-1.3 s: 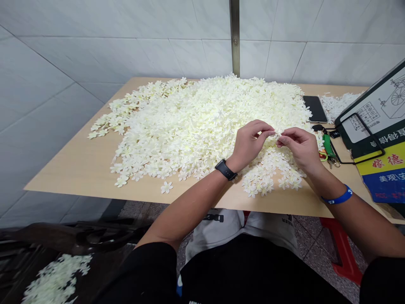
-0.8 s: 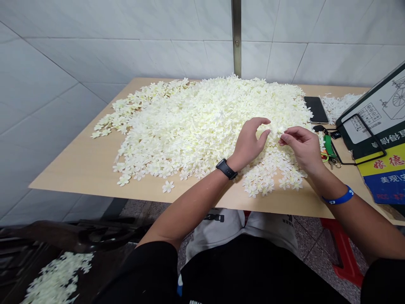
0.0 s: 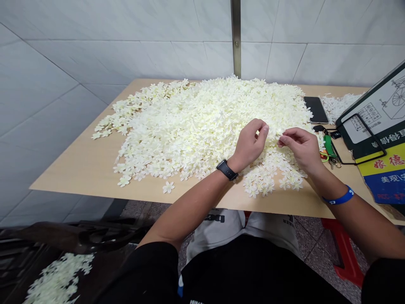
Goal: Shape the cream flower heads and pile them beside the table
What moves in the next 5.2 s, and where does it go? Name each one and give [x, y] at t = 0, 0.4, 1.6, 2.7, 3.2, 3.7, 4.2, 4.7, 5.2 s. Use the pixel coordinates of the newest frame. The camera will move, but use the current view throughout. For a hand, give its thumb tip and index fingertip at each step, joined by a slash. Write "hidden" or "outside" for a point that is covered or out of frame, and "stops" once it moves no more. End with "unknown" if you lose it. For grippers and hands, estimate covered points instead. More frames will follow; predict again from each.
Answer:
left hand: [269, 126]/[267, 135] [276, 132]/[278, 131] [276, 132]/[274, 137] [276, 133]/[275, 136] [268, 126]/[264, 134] [275, 133]/[275, 135] [269, 126]/[265, 135] [275, 134]/[277, 135] [273, 128]/[269, 135]

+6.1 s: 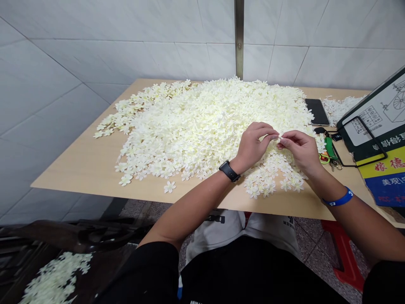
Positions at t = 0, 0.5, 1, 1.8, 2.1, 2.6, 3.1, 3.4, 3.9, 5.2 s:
small stack of cream flower heads: [280, 138] [278, 138] [279, 138] [279, 137] [280, 136] [281, 138] [279, 137] [280, 138] [280, 137] [288, 138]
left hand: [276, 134]/[278, 137] [275, 133]/[273, 138] [271, 129]/[272, 127] [277, 133]/[276, 136] [277, 136]/[280, 134] [278, 138]/[279, 136] [279, 137]/[277, 138] [278, 139]/[278, 137] [278, 137]/[279, 137] [275, 129]/[272, 132]
right hand: [278, 140]/[280, 139] [279, 140]/[281, 138] [280, 138]/[282, 137] [280, 138]/[282, 138] [279, 139]/[282, 137] [281, 140]/[283, 143] [282, 140]/[281, 140] [280, 140]/[280, 141] [281, 137]/[282, 142] [289, 132]/[291, 142]

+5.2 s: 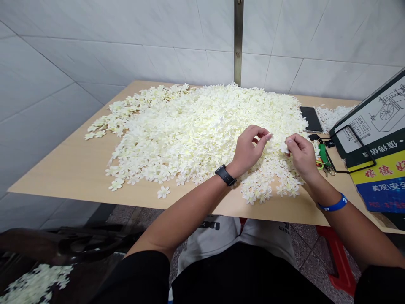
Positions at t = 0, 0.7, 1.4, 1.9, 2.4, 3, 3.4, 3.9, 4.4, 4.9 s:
left hand: [271, 135]/[269, 138] [277, 145]/[275, 144] [276, 143]/[274, 143] [272, 136]/[269, 140] [274, 137]/[271, 140] [277, 145]/[276, 142] [278, 145]/[275, 143] [277, 145]/[274, 145] [274, 142]/[273, 143] [272, 138]/[271, 138]
right hand: [285, 139]/[287, 148] [281, 145]/[279, 147] [280, 143]/[280, 148] [287, 139]/[288, 149] [284, 141]/[284, 141] [281, 145]/[278, 147] [282, 145]/[281, 151] [279, 145]/[278, 146] [279, 144]/[282, 148] [287, 138]/[290, 148]

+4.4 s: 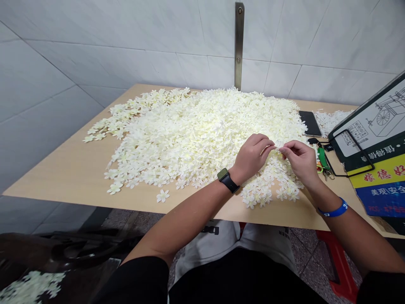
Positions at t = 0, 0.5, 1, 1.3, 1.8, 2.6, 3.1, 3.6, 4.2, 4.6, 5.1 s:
left hand: [275, 146]/[273, 147] [273, 142]/[271, 142] [276, 148]/[275, 147] [277, 149]/[275, 147] [273, 144]/[272, 143] [277, 149]/[276, 147] [275, 146]/[275, 150] [269, 138]/[266, 145] [265, 138]/[267, 129] [243, 112]/[252, 99] [86, 122]/[87, 114]
right hand: [279, 148]/[282, 152] [287, 142]/[290, 152] [280, 149]/[278, 151] [281, 148]/[280, 152] [284, 143]/[287, 148] [280, 148]/[280, 153] [280, 149]/[280, 152] [286, 146]/[286, 149] [288, 142]/[284, 142] [278, 148]/[277, 135] [297, 143]/[290, 140]

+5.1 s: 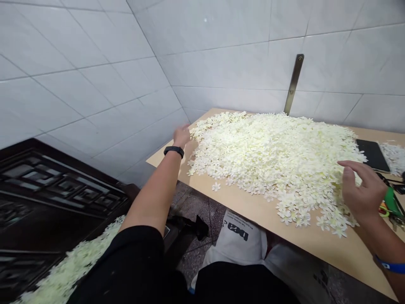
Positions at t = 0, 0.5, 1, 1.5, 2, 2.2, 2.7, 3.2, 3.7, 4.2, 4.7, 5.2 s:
thick stack of cream flower heads: hidden hidden [190, 141] [202, 131] [338, 178] [334, 178] [326, 177] hidden hidden hidden hidden hidden
left hand: [191, 130]/[191, 126] [195, 141]/[191, 139] [193, 143]/[194, 143] [207, 134]/[206, 128] [341, 185]/[352, 174] [334, 180]/[349, 171] [327, 177]/[344, 172] [328, 183]/[339, 176] [326, 186]/[345, 172] [320, 176]/[338, 173] [327, 184]/[348, 173] [326, 188]/[340, 172]
right hand: [348, 170]/[340, 165] [354, 170]/[345, 165] [352, 169]/[342, 166] [352, 169]/[342, 168] [340, 177]/[325, 173] [335, 175]/[325, 172] [336, 172]/[317, 175] [324, 175]/[314, 180] [323, 177]/[318, 174] [328, 173]/[315, 176] [322, 177]/[316, 184] [321, 176]/[317, 184]

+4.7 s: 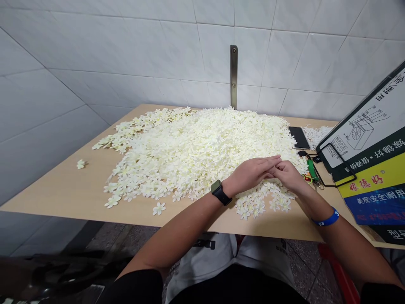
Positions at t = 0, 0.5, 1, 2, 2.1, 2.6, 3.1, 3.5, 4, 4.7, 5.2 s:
left hand: [271, 172]/[284, 160] [272, 176]/[279, 159] [273, 178]/[279, 160] [276, 181]/[281, 162] [275, 178]/[284, 161] [278, 180]/[282, 165] [271, 173]/[276, 168] [275, 182]/[287, 167] [274, 176]/[285, 164] [275, 177]/[282, 159] [273, 179]/[284, 164]
right hand: [266, 168]/[264, 174] [265, 167]/[265, 174] [264, 169]/[264, 175] [271, 167]/[278, 185] [273, 165]/[281, 186] [274, 166]/[282, 183] [270, 171]/[277, 183] [271, 170]/[276, 186] [275, 165]/[275, 182] [271, 163]/[276, 178] [269, 168]/[275, 184]

